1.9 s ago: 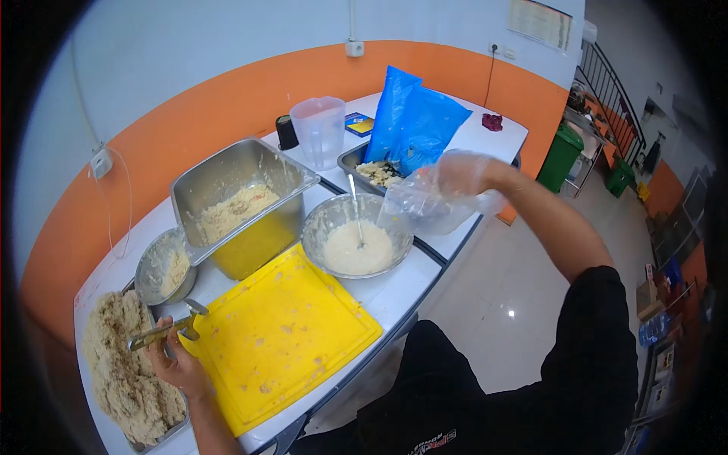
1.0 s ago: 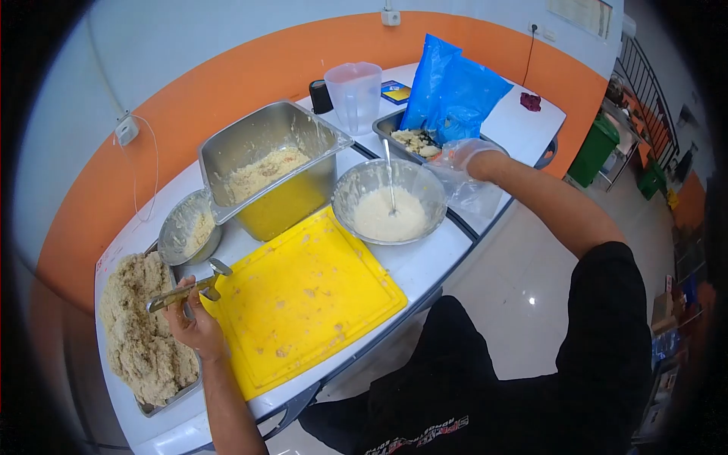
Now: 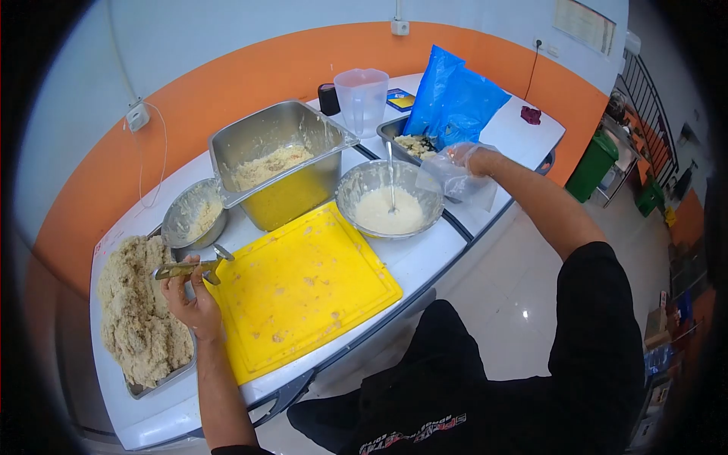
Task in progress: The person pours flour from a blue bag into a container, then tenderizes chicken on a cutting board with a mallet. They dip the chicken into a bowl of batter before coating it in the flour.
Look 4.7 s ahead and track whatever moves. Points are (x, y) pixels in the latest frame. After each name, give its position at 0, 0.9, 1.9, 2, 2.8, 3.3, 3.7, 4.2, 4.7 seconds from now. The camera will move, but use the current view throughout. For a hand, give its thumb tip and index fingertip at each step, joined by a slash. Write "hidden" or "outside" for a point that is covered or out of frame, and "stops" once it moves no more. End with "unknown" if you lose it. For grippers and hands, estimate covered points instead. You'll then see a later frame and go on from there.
metal meat mallet: (195, 267) (195, 266) (201, 268) (204, 268) (274, 269) (309, 258) (321, 268) (339, 247) (258, 271)
raw chicken piece: hidden (486, 119) (277, 288) (279, 285) (284, 284) (288, 283) (296, 311) (274, 289) (255, 324)
clear plastic bag: (455, 176) (458, 161) stops
left hand: (195, 267)/(191, 258) (194, 267)/(189, 258) (200, 269)/(200, 264) (200, 270)/(201, 264) (281, 282)/(268, 265) (267, 278)/(260, 268) (281, 287)/(268, 273) (255, 256)/(246, 251) (195, 284)/(203, 265)
right hand: (462, 161)/(452, 156) (482, 124)/(481, 117) (308, 271)/(305, 266) (321, 267)/(319, 265) (262, 253)/(261, 271) (320, 263)/(318, 257) (345, 275)/(342, 272) (338, 245)/(335, 240) (277, 270)/(275, 265)

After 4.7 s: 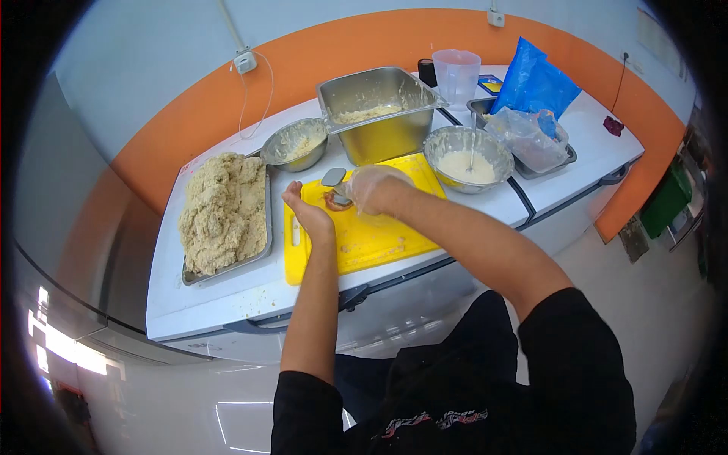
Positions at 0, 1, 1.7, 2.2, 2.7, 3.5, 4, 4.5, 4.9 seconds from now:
metal meat mallet: (345, 190) (339, 192) (334, 196) (333, 187) (358, 192) (350, 179) (367, 192) (347, 199) (341, 183)
left hand: (287, 188)/(297, 178) (280, 196)/(293, 182) (274, 203)/(288, 185) (274, 202)/(286, 185) (287, 194)/(299, 181) (296, 187)/(305, 180) (296, 185)/(304, 180) (289, 192)/(297, 183) (284, 195)/(294, 184)
right hand: (361, 192)/(360, 190) (349, 210)/(354, 195) (348, 206)/(347, 199) (349, 201)/(344, 194) (370, 194)/(365, 182) (370, 189)/(372, 175) (384, 191)/(384, 182) (366, 200)/(366, 193) (358, 191)/(359, 187)

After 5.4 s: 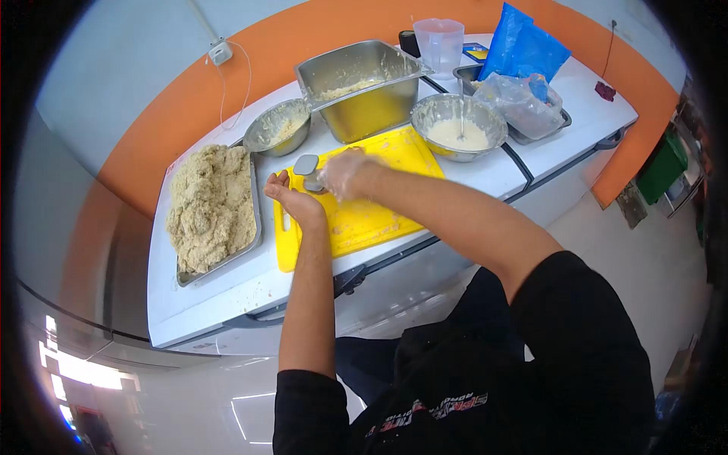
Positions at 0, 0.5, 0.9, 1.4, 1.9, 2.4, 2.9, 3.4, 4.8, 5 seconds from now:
metal meat mallet: (316, 177) (328, 173) (328, 175) (375, 135) (400, 151) stops
raw chicken piece: (322, 188) (322, 188) (322, 188) (322, 188) (330, 178) (332, 171) (432, 79) (455, 129) (457, 117) (454, 118)
right hand: (333, 186)/(336, 179) (351, 177)/(350, 175) (349, 178)/(350, 176) (383, 144)/(386, 141) (346, 163)/(346, 156) (334, 162)/(342, 146) (414, 70)/(417, 63) (444, 132)/(438, 124) (447, 112)/(448, 101) (448, 120)/(450, 106)

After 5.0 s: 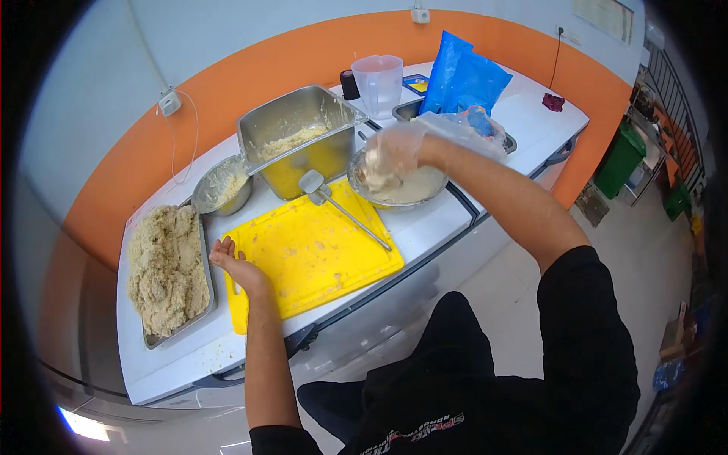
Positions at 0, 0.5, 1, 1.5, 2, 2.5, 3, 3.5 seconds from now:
raw chicken piece: (381, 176) (388, 185) (389, 178) (381, 188) (394, 158) (389, 179) (379, 188) (386, 151)
left hand: (210, 253)/(219, 236) (211, 252)/(219, 236) (211, 251)/(219, 236) (211, 251)/(218, 236) (211, 252)/(218, 236) (211, 251)/(217, 237) (211, 252)/(221, 236) (239, 223)/(239, 223)
right hand: (382, 170)/(385, 154) (390, 163)/(399, 158) (395, 155)/(404, 149) (385, 194)/(393, 186) (395, 135)/(401, 125) (384, 169)/(396, 160) (402, 197)/(397, 189) (395, 142)/(393, 144)

